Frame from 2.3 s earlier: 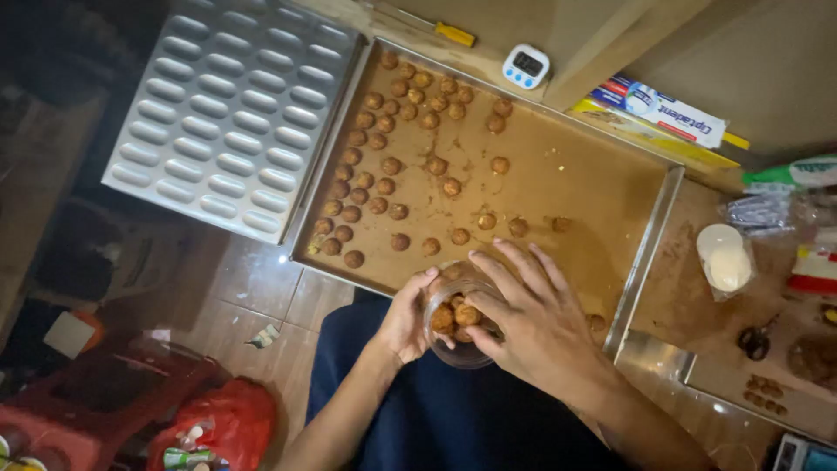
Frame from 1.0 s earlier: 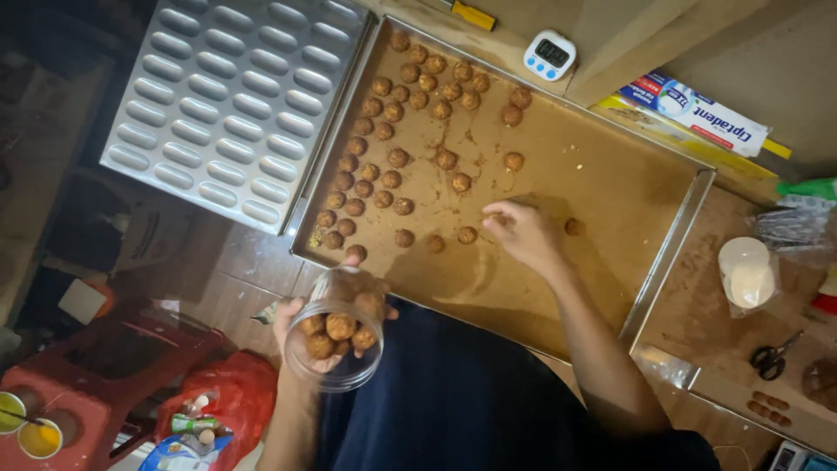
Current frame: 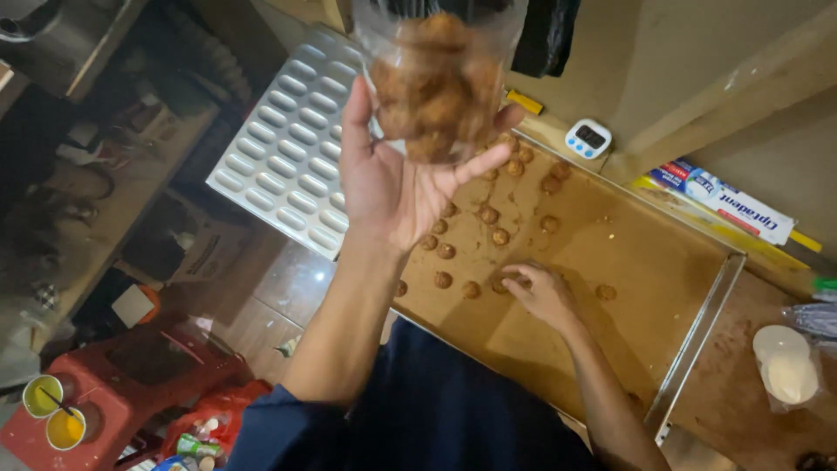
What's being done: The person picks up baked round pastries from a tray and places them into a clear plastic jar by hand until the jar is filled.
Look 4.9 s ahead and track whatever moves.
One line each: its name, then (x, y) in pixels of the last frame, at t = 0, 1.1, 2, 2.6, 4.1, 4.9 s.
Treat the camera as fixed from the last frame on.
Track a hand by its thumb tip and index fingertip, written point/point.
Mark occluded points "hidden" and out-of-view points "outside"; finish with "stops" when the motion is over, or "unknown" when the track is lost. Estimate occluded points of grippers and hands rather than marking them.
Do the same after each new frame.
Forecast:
clear plastic jar: (438, 76) (329, 201) (331, 307) (356, 302) (309, 301) (316, 298)
left hand: (354, 79)/(458, 54) (288, 210)/(350, 178) (292, 271)/(343, 250) (323, 258)/(376, 250) (275, 267)/(329, 251) (283, 264)/(333, 250)
right hand: (506, 283)/(506, 271) (500, 290)/(499, 281) (435, 219)/(424, 200) (440, 225)/(430, 210) (428, 177)/(416, 166) (427, 185)/(415, 171)

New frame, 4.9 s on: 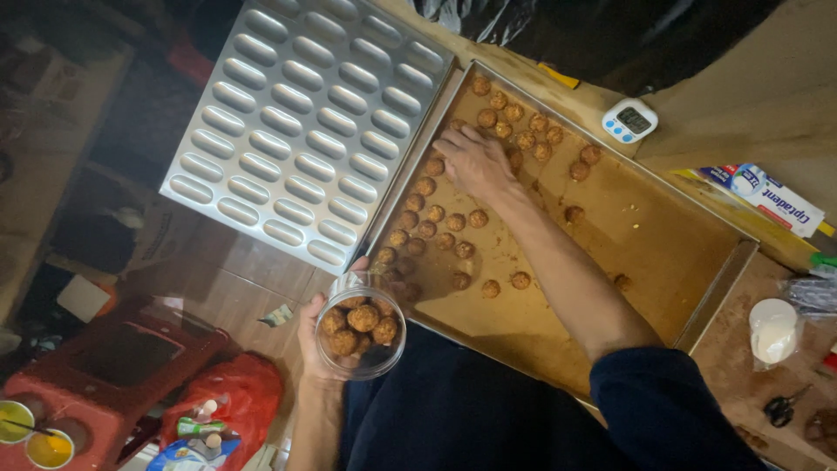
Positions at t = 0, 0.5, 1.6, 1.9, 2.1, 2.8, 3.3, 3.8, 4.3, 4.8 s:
clear plastic jar: (360, 327) (358, 329) (408, 331) (405, 333) (404, 332) (410, 331) (409, 326) (404, 325) stops
left hand: (316, 295)/(365, 262) (317, 296)/(368, 262) (374, 294)/(423, 265) (372, 295)/(419, 264) (370, 296)/(419, 265) (379, 291)/(426, 262) (381, 285)/(425, 263) (373, 284)/(419, 258) (369, 287)/(418, 258) (365, 289)/(416, 259)
right hand: (451, 163)/(437, 145) (479, 147)/(468, 134) (585, 163)/(602, 170) (583, 165)/(601, 170) (585, 165)/(599, 171) (579, 168)/(598, 170) (631, 187)/(602, 162) (619, 178)/(586, 154) (604, 175)/(588, 157) (603, 173)/(589, 161)

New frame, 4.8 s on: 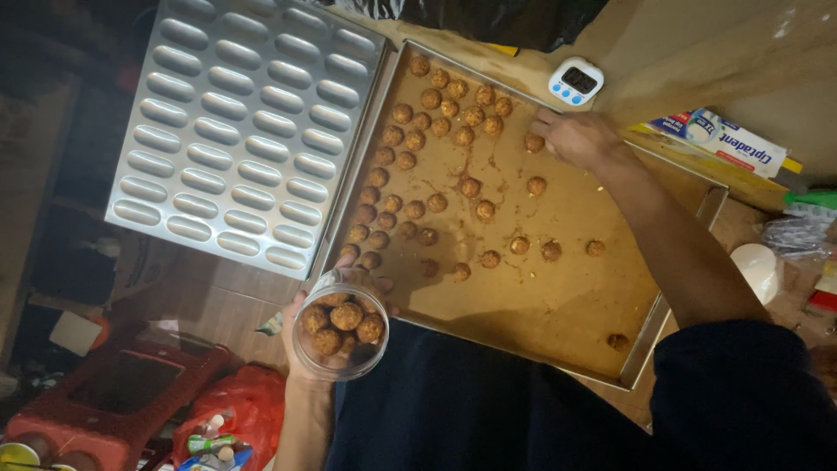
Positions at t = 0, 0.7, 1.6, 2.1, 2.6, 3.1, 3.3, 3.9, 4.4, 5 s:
clear plastic jar: (341, 326) (359, 315) (396, 301) (415, 302) (423, 296) (434, 290) (439, 291) (435, 291) (439, 292) (443, 293)
round baked pastry: hidden (563, 148) (558, 195) (549, 205) (557, 204) (515, 268) (449, 287) (421, 295) (428, 298) hidden
left hand: (297, 294)/(355, 256) (319, 275)/(373, 249) (352, 262)/(405, 240) (369, 260)/(419, 242) (374, 257)/(425, 241) (383, 251)/(433, 239) (391, 249)/(439, 237) (400, 253)/(445, 240) (404, 256)/(447, 240) (410, 259)/(454, 245)
right hand: (549, 142)/(535, 131) (565, 159)/(567, 138) (574, 201)/(567, 183) (565, 205)/(557, 193) (573, 209)/(564, 194) (529, 285)/(539, 260) (446, 322)/(461, 305) (418, 322)/(428, 301) (431, 311)/(434, 283) (426, 309)/(433, 283)

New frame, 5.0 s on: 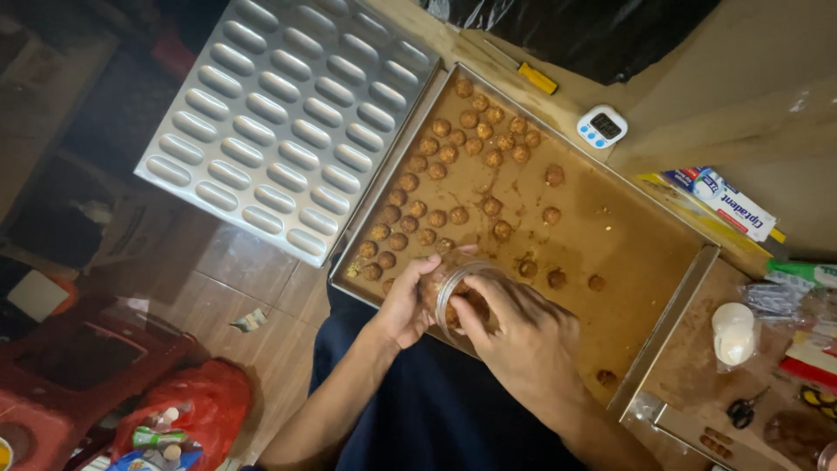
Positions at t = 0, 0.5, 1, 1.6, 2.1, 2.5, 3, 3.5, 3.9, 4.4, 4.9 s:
clear plastic jar: (460, 294) (462, 290) (464, 297) (464, 295) (465, 296) (447, 291) (381, 320) (280, 311) (219, 307) (248, 300) (273, 303)
left hand: (435, 256)/(475, 251) (436, 253)/(476, 248) (431, 251)/(477, 246) (431, 250)/(475, 245) (433, 254)/(475, 243) (410, 246)/(466, 244) (345, 270)/(393, 254) (242, 286)/(296, 239) (182, 284)/(234, 250) (206, 274)/(255, 237) (235, 275)/(275, 248)
right hand: (458, 300)/(470, 276) (457, 296)/(468, 281) (495, 309)/(498, 292) (473, 310)/(477, 282) (473, 311)/(486, 300) (495, 335)/(506, 308) (553, 202)/(555, 195) (518, 215)/(515, 207) (472, 254)/(470, 246) (405, 304)/(391, 292) (389, 313)/(375, 297)

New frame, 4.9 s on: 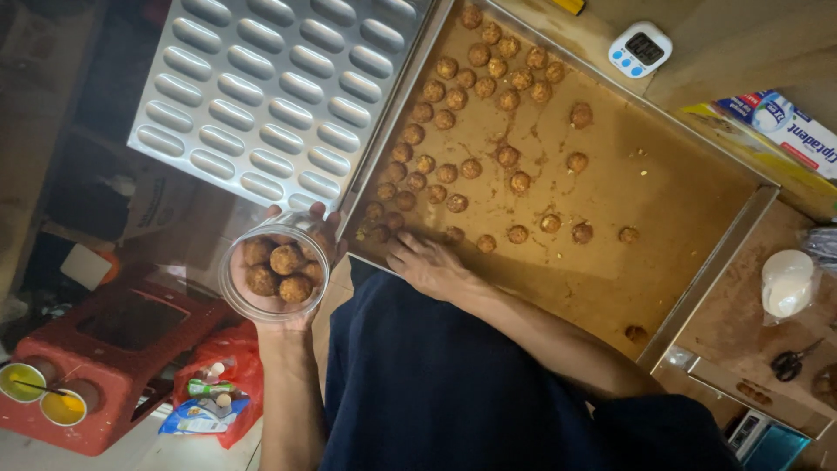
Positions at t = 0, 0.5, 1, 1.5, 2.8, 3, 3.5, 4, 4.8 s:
clear plastic jar: (280, 266) (292, 261) (304, 259) (345, 257) (427, 253) (431, 252) (436, 251) (432, 250) (450, 265)
round baked pastry: (395, 246) (398, 244) (423, 248) (459, 253) (415, 250) (421, 250) hidden hidden hidden
left hand: (239, 238)/(276, 209) (246, 235)/(286, 205) (252, 232)/(294, 206) (303, 221)/(352, 197) (376, 217)/(413, 198) (382, 218)/(417, 198) (387, 217)/(420, 196) (384, 217)/(426, 198) (404, 224)/(455, 214)
right hand: (405, 270)/(391, 255) (409, 270)/(395, 257) (432, 278)/(417, 262) (477, 250)/(461, 237) (409, 266)/(429, 256) (407, 261)/(425, 252) (418, 258)/(427, 236) (442, 272)/(443, 250) (493, 259)/(483, 223)

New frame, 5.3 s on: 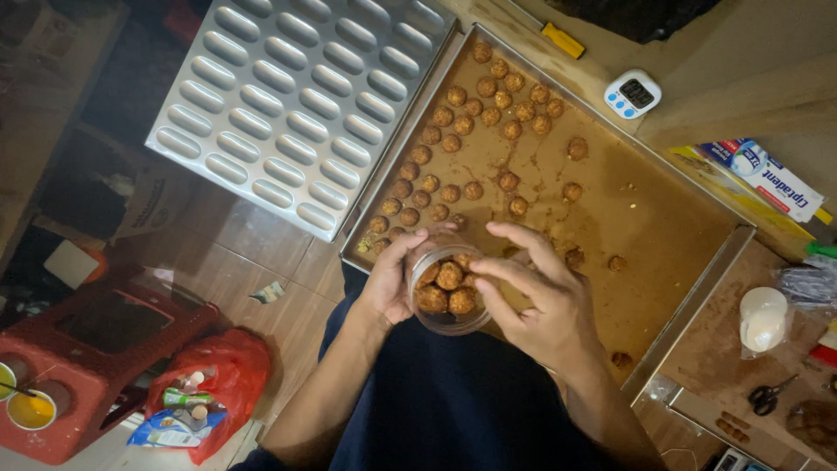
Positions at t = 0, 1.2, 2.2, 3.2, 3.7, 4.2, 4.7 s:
clear plastic jar: (447, 283) (419, 282) (283, 251) (331, 242) (325, 239) (270, 243) (273, 248)
round baked pastry: (473, 191) (473, 191) (468, 191) (491, 212) (478, 212) stops
left hand: (423, 231)/(457, 227) (387, 235)/(433, 224) (238, 233)/(279, 198) (286, 220)/(339, 193) (274, 224)/(333, 191) (225, 240)/(282, 196) (232, 242)/(284, 199)
right hand: (478, 284)/(476, 260) (450, 310)/(441, 272) (468, 203)/(463, 178) (506, 214)/(490, 199) (476, 221)/(477, 202) (465, 219)/(464, 207) (571, 171)/(573, 157)

